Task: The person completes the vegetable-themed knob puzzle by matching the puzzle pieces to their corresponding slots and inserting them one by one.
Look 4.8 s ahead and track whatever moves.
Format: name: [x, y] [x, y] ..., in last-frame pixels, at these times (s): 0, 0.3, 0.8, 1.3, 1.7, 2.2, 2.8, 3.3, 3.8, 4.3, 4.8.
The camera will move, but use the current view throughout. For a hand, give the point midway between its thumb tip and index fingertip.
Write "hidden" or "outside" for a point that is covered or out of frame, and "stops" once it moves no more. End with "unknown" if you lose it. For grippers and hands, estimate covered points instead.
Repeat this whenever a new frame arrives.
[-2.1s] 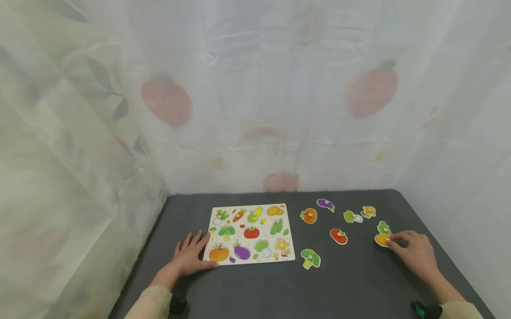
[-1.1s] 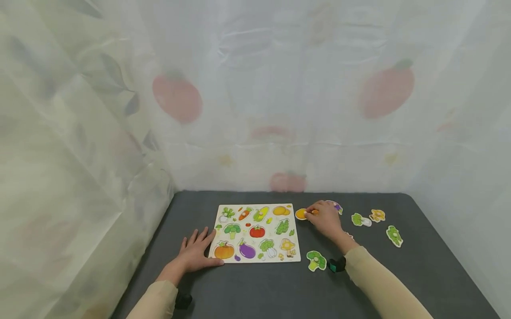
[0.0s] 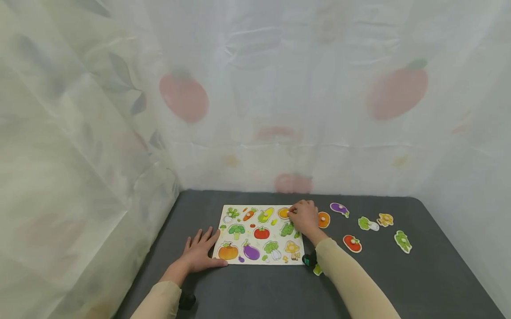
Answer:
right hand: [284, 214] [282, 213] [281, 213] [281, 213] [281, 213] [300, 208] [310, 239] [316, 261] [316, 268] stops

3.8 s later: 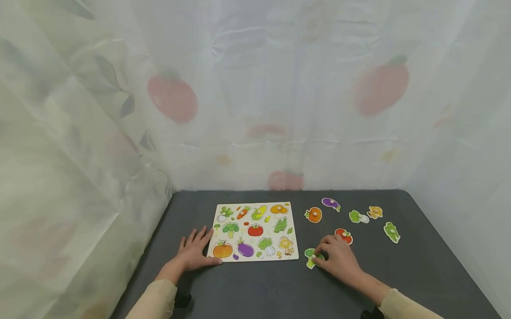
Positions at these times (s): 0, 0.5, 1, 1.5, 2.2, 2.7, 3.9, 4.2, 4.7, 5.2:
green broccoli puzzle piece: [314, 258] [313, 256] [313, 256] [310, 247] [264, 225] [247, 227] [231, 229] stops
right hand: [309, 261] [309, 260] [309, 259] [305, 250] [258, 227] [240, 228] [225, 229] stops

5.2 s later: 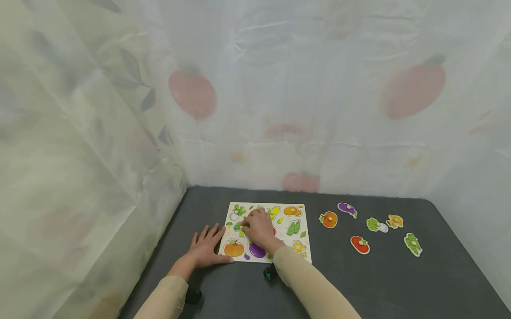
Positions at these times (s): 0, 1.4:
right hand: [236, 228] [280, 213]

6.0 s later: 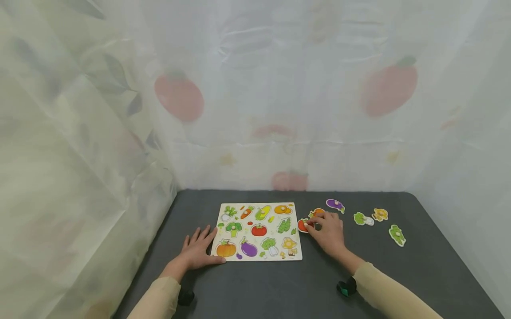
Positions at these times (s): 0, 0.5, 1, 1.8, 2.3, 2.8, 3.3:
red tomato puzzle piece: [305, 226] [280, 227] [265, 229] [259, 230] stops
right hand: [302, 227] [275, 227] [260, 230] [254, 230] stops

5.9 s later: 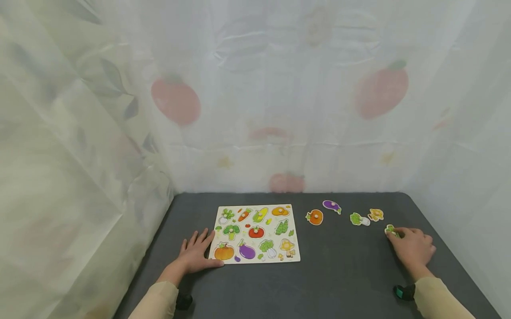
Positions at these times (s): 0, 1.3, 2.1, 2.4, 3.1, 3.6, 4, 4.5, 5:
green pea pod puzzle piece: [393, 233] [393, 233] [342, 222] [319, 224] [289, 227] [285, 228] stops
right hand: [391, 233] [394, 235] [340, 224] [315, 224] [284, 226] [278, 227] stops

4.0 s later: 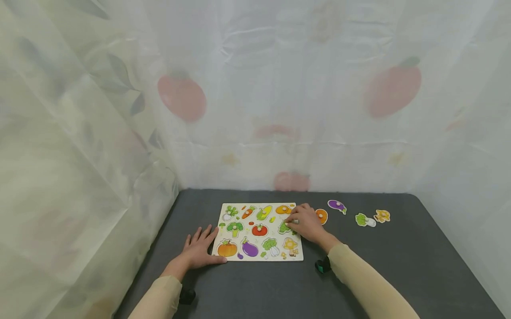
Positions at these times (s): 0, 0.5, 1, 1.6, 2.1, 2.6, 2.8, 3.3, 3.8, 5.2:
orange pumpkin puzzle piece: [320, 216] [320, 216] [320, 216] [320, 216] [320, 216] [319, 217] [319, 217] [319, 217] [319, 217] [279, 225]
right hand: [280, 225] [280, 226] [280, 227] [289, 222] [307, 217] [316, 217] [317, 217] [317, 217] [317, 217] [275, 227]

